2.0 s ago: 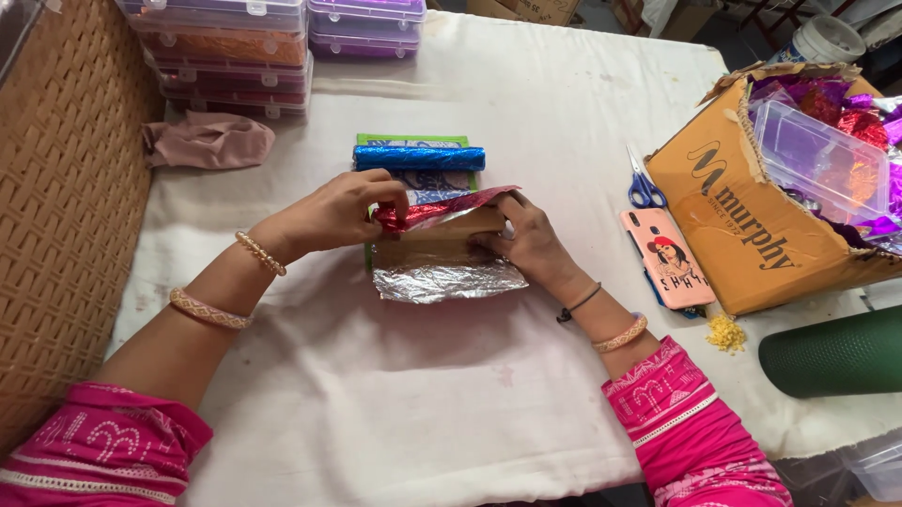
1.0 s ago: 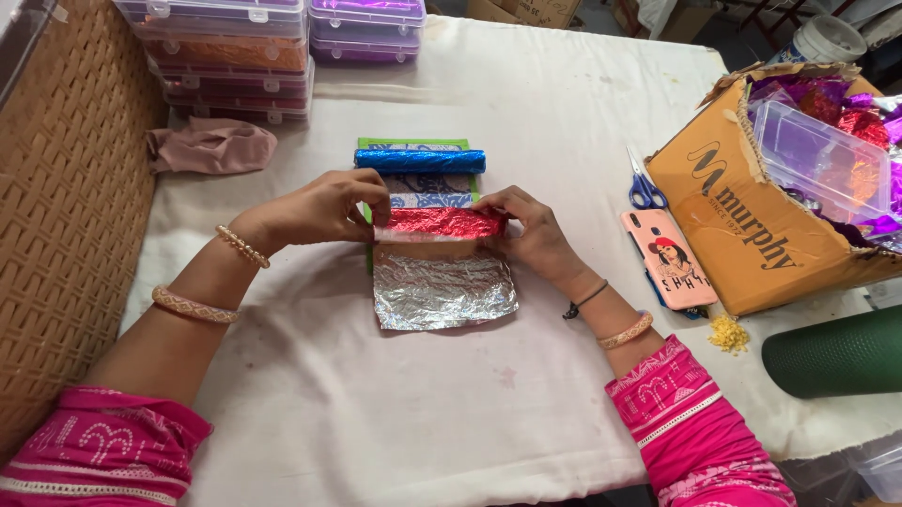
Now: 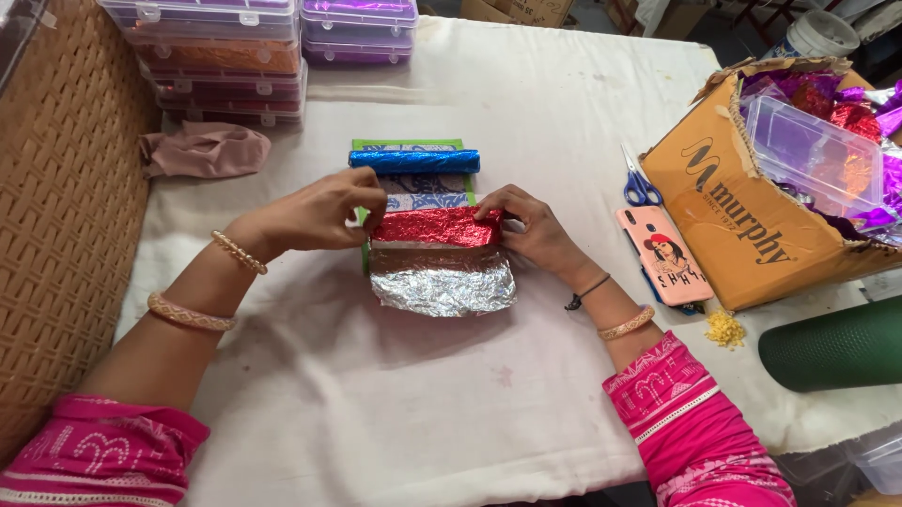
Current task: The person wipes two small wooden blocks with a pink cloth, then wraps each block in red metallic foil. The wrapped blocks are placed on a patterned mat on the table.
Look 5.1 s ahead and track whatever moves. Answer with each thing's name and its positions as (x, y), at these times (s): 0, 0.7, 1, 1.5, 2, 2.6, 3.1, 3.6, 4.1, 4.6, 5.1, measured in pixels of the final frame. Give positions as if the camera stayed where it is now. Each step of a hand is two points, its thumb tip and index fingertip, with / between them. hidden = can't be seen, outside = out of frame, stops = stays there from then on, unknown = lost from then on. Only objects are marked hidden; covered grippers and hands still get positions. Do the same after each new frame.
left hand: (366, 235)/(369, 230) (422, 245)/(419, 212) (417, 246)/(420, 210) (418, 247)/(420, 207) (421, 243)/(421, 209) (414, 238)/(419, 199) (411, 239)/(420, 199) (412, 238)/(420, 200) (392, 236)/(409, 196) (397, 257)/(409, 228) (435, 298)/(430, 292)
right hand: (488, 236)/(478, 218) (491, 236)/(489, 217) (496, 234)/(498, 224) (503, 205)/(503, 194) (475, 241)/(462, 202) (476, 238)/(463, 198) (479, 238)/(467, 195) (480, 230)/(463, 214) stops

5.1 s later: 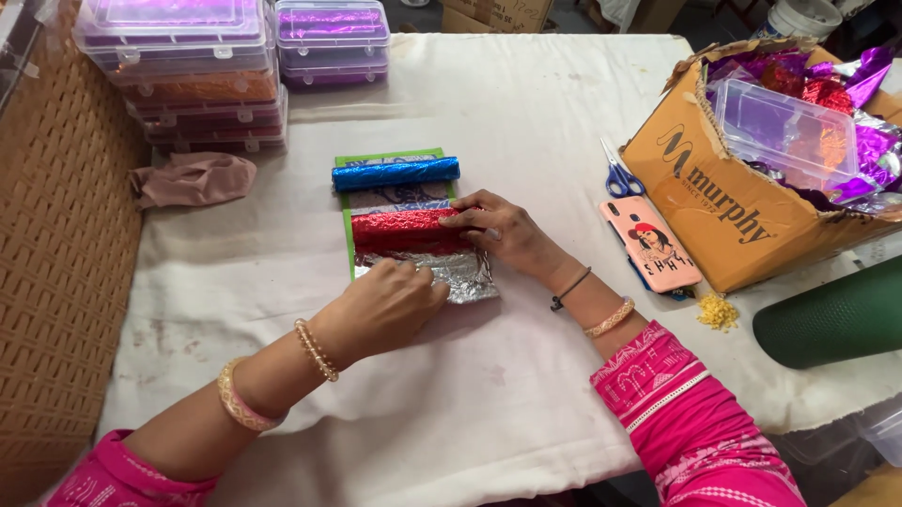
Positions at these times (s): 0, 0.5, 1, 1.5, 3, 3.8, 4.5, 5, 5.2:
red metallic foil sheet with silver back: (421, 245) (430, 226) (418, 221) (416, 223) (423, 221) (426, 253) stops
left hand: (424, 305)/(419, 299) (403, 216)/(406, 209) (394, 191)/(399, 182) (394, 187)/(397, 176) (400, 188)/(395, 183) (395, 236)/(392, 206) (395, 248)/(387, 218) stops
right hand: (466, 236)/(444, 220) (467, 236)/(449, 222) (464, 246)/(450, 228) (453, 273)/(450, 226) (463, 228)/(453, 217) (460, 232)/(451, 216) (461, 240)/(452, 216) stops

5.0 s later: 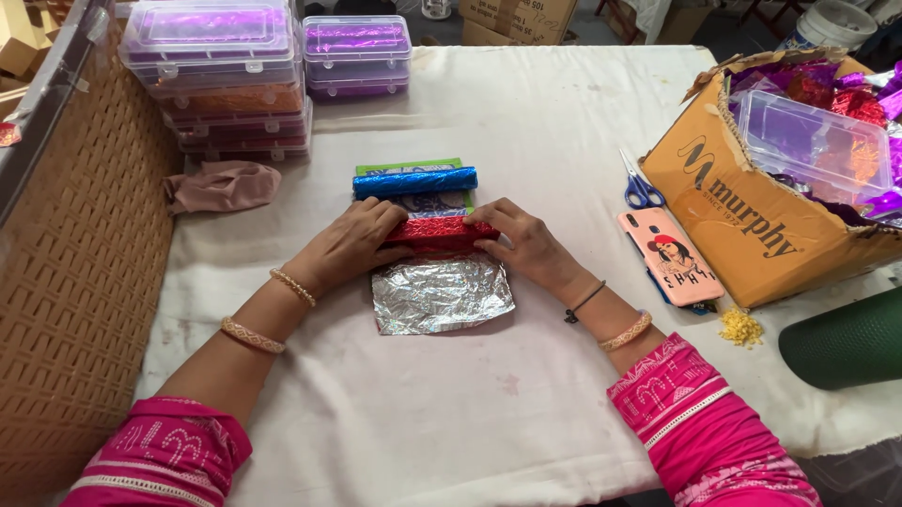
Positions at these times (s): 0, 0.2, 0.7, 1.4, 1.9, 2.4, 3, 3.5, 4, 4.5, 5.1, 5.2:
left hand: (410, 253)/(403, 221) (411, 250)/(402, 219) (405, 252)/(398, 214) (418, 243)/(426, 210) (418, 242)/(425, 216) (418, 244)/(426, 219) (417, 244)/(427, 218) (412, 248)/(429, 221) (389, 238)/(399, 222) (413, 246)/(431, 228) stops
right hand: (477, 246)/(468, 219) (476, 245)/(468, 218) (476, 244)/(468, 216) (477, 245)/(466, 217) (480, 242)/(468, 217) (488, 241)/(474, 216) (471, 247)/(449, 224) stops

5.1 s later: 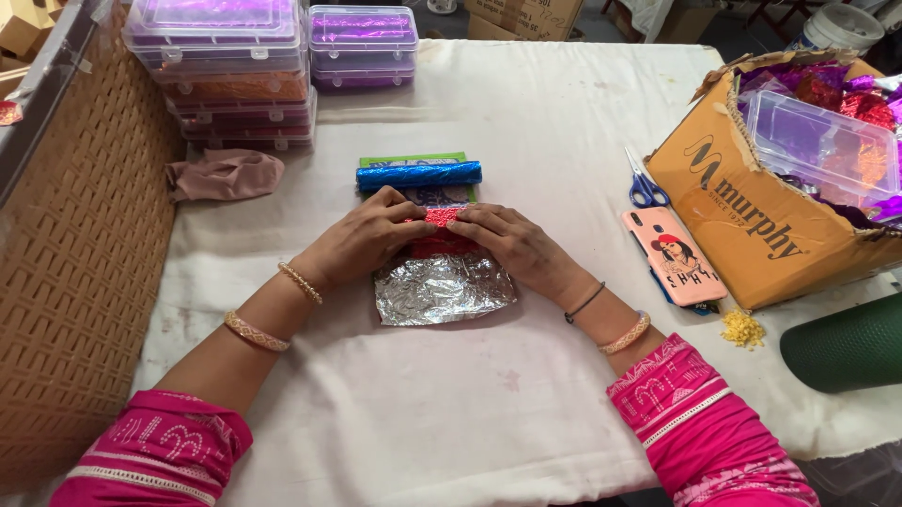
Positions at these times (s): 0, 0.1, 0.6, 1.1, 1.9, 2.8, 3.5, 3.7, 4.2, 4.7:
red metallic foil sheet with silver back: (444, 246) (443, 246) (439, 246) (438, 246) (444, 240) (452, 229) (453, 222) (458, 221) (466, 217) (465, 216)
left hand: (409, 243)/(435, 228) (410, 243)/(436, 229) (407, 243)/(435, 228) (406, 244)/(436, 227) (410, 241)/(434, 227) (408, 246)/(421, 234) (447, 287)/(435, 214) (430, 268)/(445, 204) (411, 226)/(457, 215) (409, 233)/(434, 221)
right hand: (477, 242)/(450, 220) (481, 241)/(453, 220) (456, 319)/(460, 287) (455, 329)/(465, 294) (484, 290)/(472, 265) (488, 199)/(481, 185) (481, 193)/(475, 182) (478, 195)/(474, 183) (484, 198)/(485, 179) (489, 193)/(491, 178)

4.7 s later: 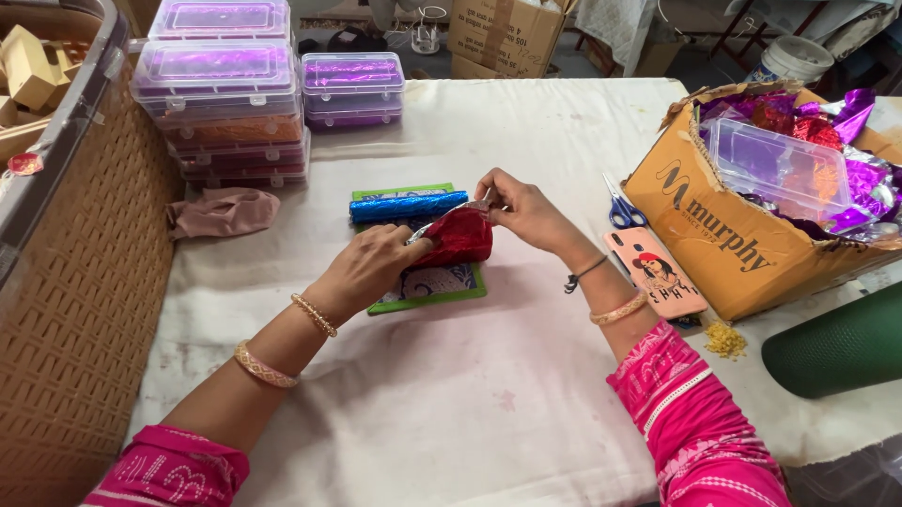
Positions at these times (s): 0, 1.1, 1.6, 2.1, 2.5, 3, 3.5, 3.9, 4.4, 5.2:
red metallic foil sheet with silver back: (455, 237) (446, 239) (436, 242) (420, 243) (419, 243) (417, 242) (418, 233) (414, 236) (413, 249) (426, 247)
left hand: (403, 255)/(426, 243) (402, 251)/(419, 238) (401, 249)/(423, 233) (378, 248)/(380, 227) (379, 240)/(365, 238) (377, 234)/(370, 219) (375, 229)/(363, 212) (380, 230)/(390, 227) (357, 225)/(363, 235) (401, 268)/(398, 239)
right hand: (477, 214)/(478, 200) (454, 218)/(470, 183) (444, 244)/(442, 220) (443, 245)/(443, 228) (444, 243)/(447, 230) (447, 234)/(453, 224) (444, 231)/(462, 189) (444, 237)/(437, 232) (445, 238)/(442, 236) (447, 257)/(447, 237)

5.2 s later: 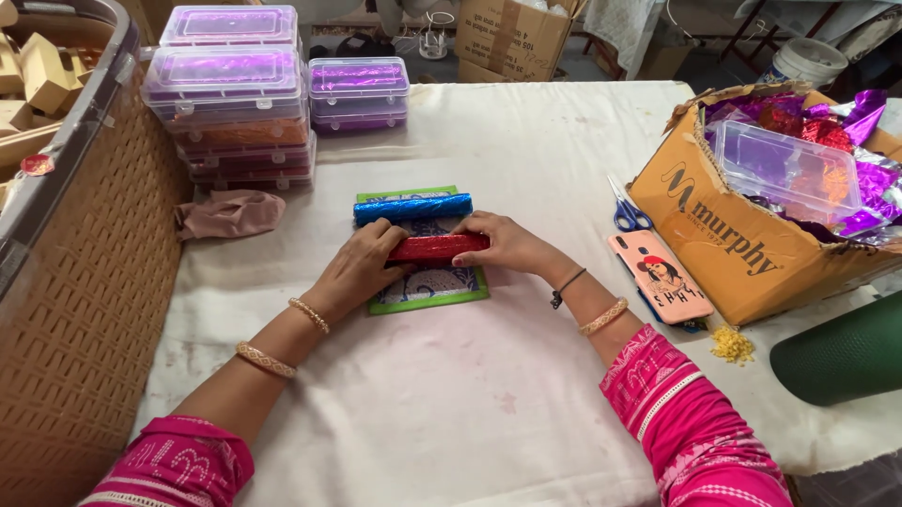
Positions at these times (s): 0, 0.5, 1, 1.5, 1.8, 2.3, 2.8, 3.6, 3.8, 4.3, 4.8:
red metallic foil sheet with silver back: (433, 248) (430, 226) (427, 226) (426, 228) (420, 228) (407, 234) stops
crumpled red foil sheet: (826, 134) (826, 134) (826, 134) (826, 134) (826, 134) (826, 134) (826, 134) (826, 134) (826, 134) (804, 122) outside
left hand: (408, 269)/(405, 240) (402, 248)/(390, 216) (397, 249)/(380, 222) (392, 251)/(379, 222) (394, 252)/(372, 218) (426, 278)/(419, 265) (435, 308)/(429, 293) (431, 303)/(428, 289) stops
right hand: (453, 258)/(454, 238) (452, 240)/(457, 217) (450, 235)/(472, 209) (452, 234)/(471, 210) (453, 233)/(472, 208) (474, 214)/(495, 214) (480, 246)/(499, 245) (671, 97)/(667, 103) (823, 69)/(835, 78) (807, 141)/(811, 137) outside

